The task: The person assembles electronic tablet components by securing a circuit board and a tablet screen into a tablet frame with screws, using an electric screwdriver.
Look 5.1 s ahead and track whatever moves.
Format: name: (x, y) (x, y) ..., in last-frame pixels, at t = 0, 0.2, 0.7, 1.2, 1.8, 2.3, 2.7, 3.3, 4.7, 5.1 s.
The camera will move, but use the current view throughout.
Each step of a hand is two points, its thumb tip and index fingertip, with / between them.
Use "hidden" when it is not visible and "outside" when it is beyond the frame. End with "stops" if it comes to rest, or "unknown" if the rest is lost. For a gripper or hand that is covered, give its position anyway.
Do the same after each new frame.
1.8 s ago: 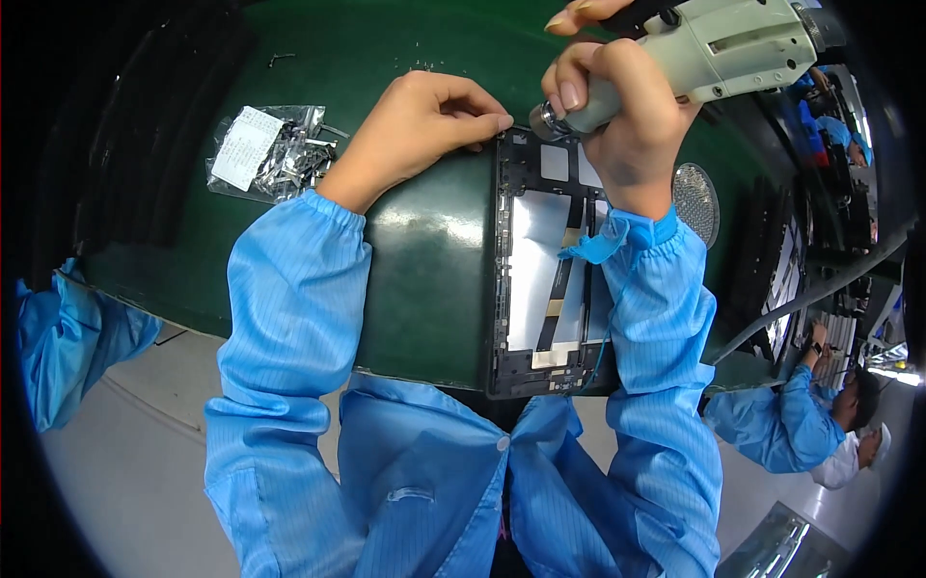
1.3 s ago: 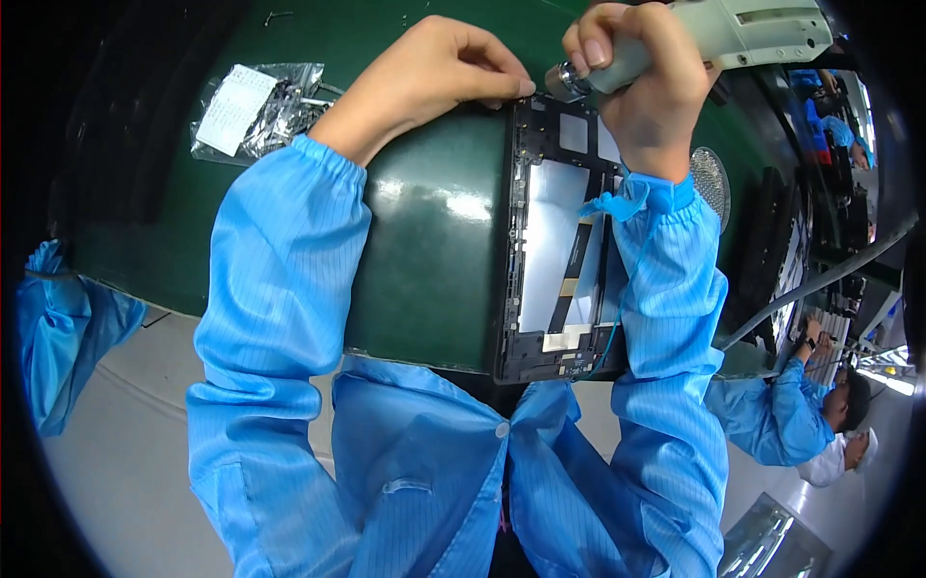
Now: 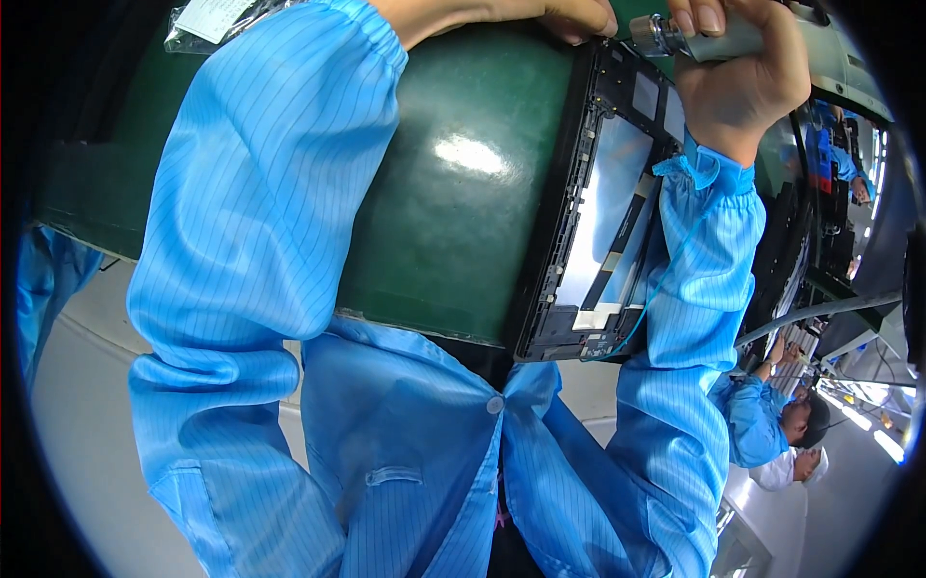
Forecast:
grey electric screwdriver: (774, 39) (773, 37) (775, 35) (775, 35) (775, 34) (795, 41) (824, 57) (845, 264) (820, 242) (835, 253)
black tablet frame with silver panel: (608, 210) (608, 210) (608, 210) (608, 210) (608, 210) (608, 210) (608, 210) (623, 207) (792, 294) (792, 294)
black tablet frame with silver panel: outside outside outside outside outside outside outside outside outside (690, 62)
left hand: (614, 22)/(613, 27) (612, 22)/(607, 26) (618, 22)/(609, 27) (612, 21)/(606, 26) (613, 21)/(607, 25) (615, 30)/(606, 33) (609, 21)/(595, 24) (615, 219)/(531, 155) unknown

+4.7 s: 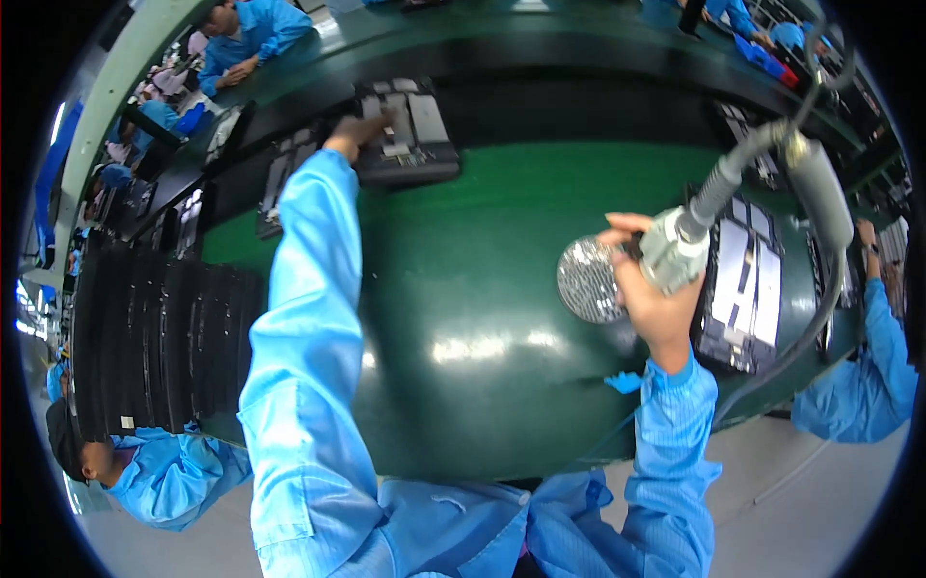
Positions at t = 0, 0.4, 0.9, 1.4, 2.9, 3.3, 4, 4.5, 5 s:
grey electric screwdriver: (674, 249) (700, 235) (678, 248) (701, 221) (693, 236) (683, 249) (693, 230) (717, 254) (481, 221)
black tablet frame with silver panel: (405, 130) (451, 274) (473, 378) stops
small thin circuit board strip: hidden hidden hidden hidden (363, 268) (366, 268) (362, 263) (405, 258) (427, 269)
left hand: (393, 115)/(382, 129) (420, 262)/(399, 258) (382, 368)/(369, 358) (298, 347)/(295, 340) (353, 275)/(356, 260) (357, 276)/(355, 261) (354, 273)/(352, 258) (392, 272)/(392, 256) (415, 271)/(415, 265)
right hand: (618, 258)/(617, 224) (641, 235)/(639, 212) (610, 251)/(613, 215) (649, 231)/(643, 199) (644, 241)/(639, 213) (643, 266)/(651, 238) (639, 241)/(633, 213) (660, 248)/(659, 209) (428, 239)/(420, 236)

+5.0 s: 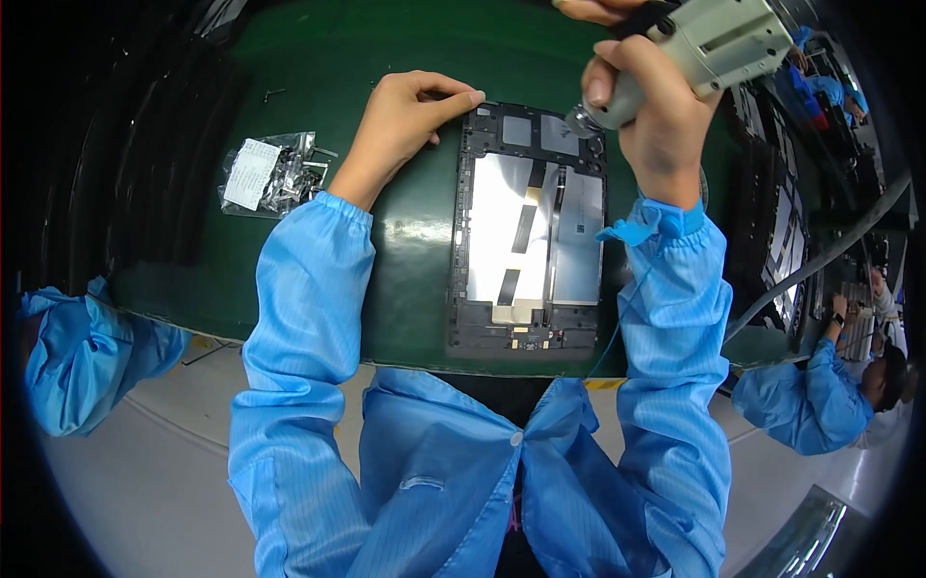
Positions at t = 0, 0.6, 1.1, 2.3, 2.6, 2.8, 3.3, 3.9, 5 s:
grey electric screwdriver: (709, 51) (617, 30) (579, 32) (556, 36) (558, 35) (572, 30) (573, 27) (577, 30) (795, 188)
small thin circuit board strip: (488, 101) (489, 130) (486, 128) (488, 125) (487, 125) (487, 127) (491, 125) (488, 128) hidden
left hand: (476, 96)/(469, 95) (480, 123)/(484, 121) (477, 118)/(485, 122) (479, 118)/(487, 117) (478, 117)/(486, 118) (480, 117)/(488, 118) (483, 116)/(488, 119) (484, 121)/(488, 123) (546, 253)/(462, 228)
right hand: (616, 35)/(597, 28) (524, 37)/outside (515, 32)/outside (493, 39)/(490, 13) (489, 36)/(487, 13) (499, 31)/outside (498, 32)/outside (502, 39)/outside (735, 170)/(750, 127)

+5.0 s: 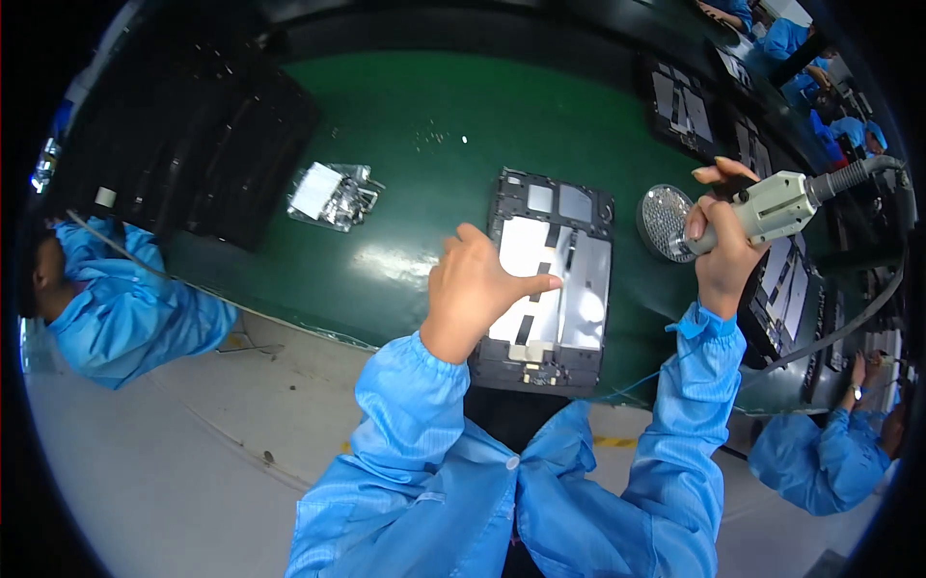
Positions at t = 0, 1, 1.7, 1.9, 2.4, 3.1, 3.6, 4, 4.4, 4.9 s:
grey electric screwdriver: (767, 210) (762, 243) (723, 176) (726, 188) (752, 200) (767, 209) (766, 198) (763, 202) (773, 213) (768, 210)
black tablet frame with silver panel: (547, 282) (784, 288) stops
black tablet frame with silver panel: (680, 104) (680, 104) (663, 83) (628, 101) (529, 263) (548, 272) stops
small thin circuit board strip: hidden hidden hidden hidden hidden hidden (411, 114) (482, 128) (486, 128) (486, 134)
left hand: (549, 283)/(482, 257) (499, 16)/(483, 12) (629, 30)/(609, 35) (557, 40)/(555, 53) (474, 235)/(459, 215) (375, 180)/(371, 167) (401, 120)/(403, 116) (474, 137)/(474, 126) stops
right hand: (708, 202)/(719, 160) (720, 227)/(729, 198) (710, 203)/(725, 189) (712, 203)/(725, 174) (709, 202)/(716, 171) (717, 204)/(725, 171) (716, 196)/(720, 163) (716, 195)/(718, 171) (729, 205)/(731, 179) (723, 205)/(730, 181)

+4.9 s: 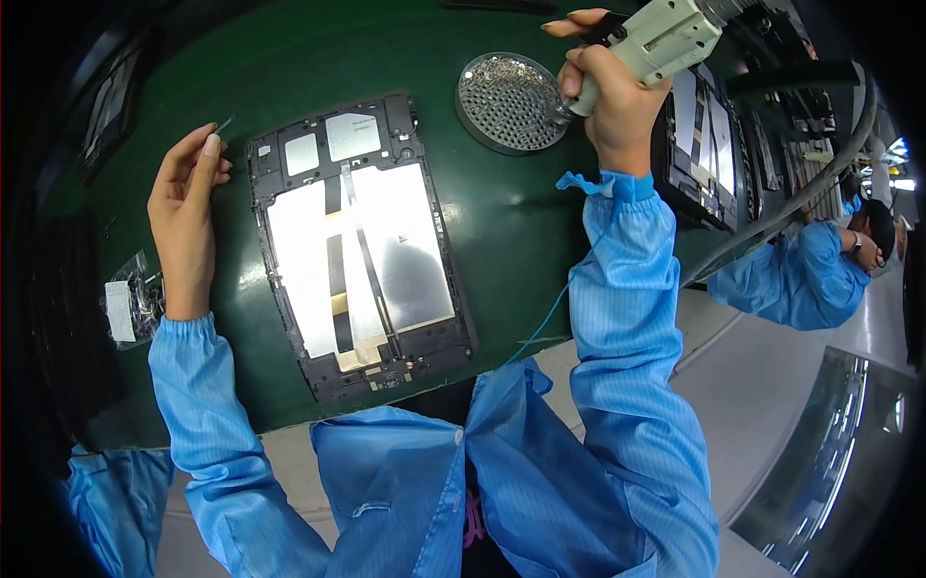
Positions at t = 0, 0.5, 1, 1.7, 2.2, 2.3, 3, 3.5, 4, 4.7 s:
grey electric screwdriver: (658, 43) (654, 45) (653, 44) (649, 35) outside outside (266, 1) (223, 48) (212, 63) (205, 76)
small thin circuit board strip: (223, 126) (222, 126) (228, 126) (277, 117) (278, 124) (278, 126) (275, 167) stops
left hand: (214, 143)/(214, 128) (212, 145)/(213, 128) (217, 146)/(217, 130) (256, 127)/(263, 121) (261, 133)/(266, 128) (263, 134)/(269, 128) (258, 163)/(270, 160) (255, 165)/(267, 162) stops
right hand: (581, 52)/(582, 17) (581, 52)/(579, 18) (573, 46)/(569, 18) (538, 42)/outside (359, 20)/outside (301, 32)/(274, 20) (237, 49)/(235, 80) (189, 90)/(178, 55) (177, 101)/(170, 64) (164, 107)/(159, 68)

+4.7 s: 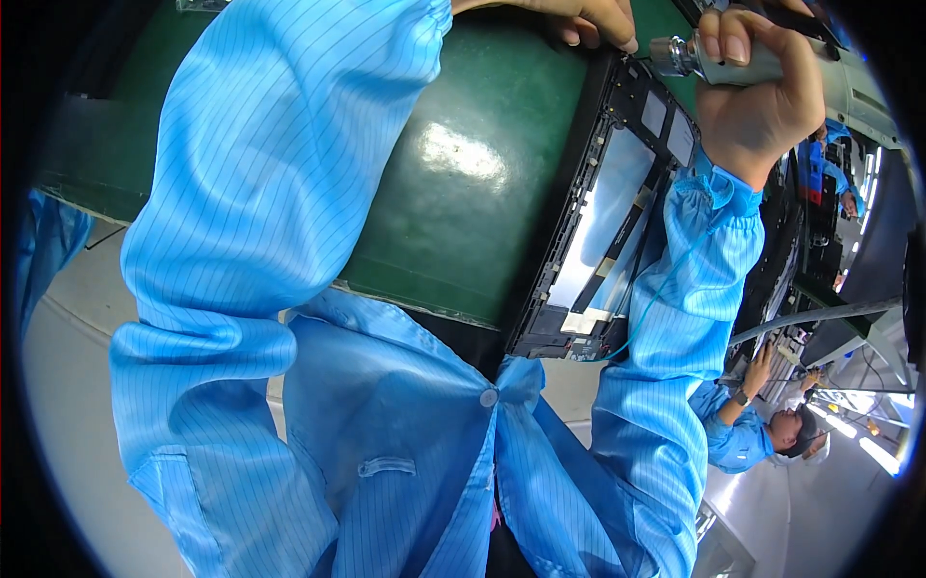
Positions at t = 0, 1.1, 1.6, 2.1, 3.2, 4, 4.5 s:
grey electric screwdriver: (817, 79) (817, 77) (817, 74) (816, 77) (819, 79) (877, 213) (822, 286)
black tablet frame with silver panel: (611, 214) (611, 214) (611, 214) (611, 214) (611, 214) (606, 215) (699, 68)
left hand: (633, 40)/(618, 41) (637, 46)/(619, 43) (633, 45)/(618, 42) (634, 47)/(620, 44) (639, 50)/(630, 51) (632, 226)/(548, 152) (715, 2)/outside

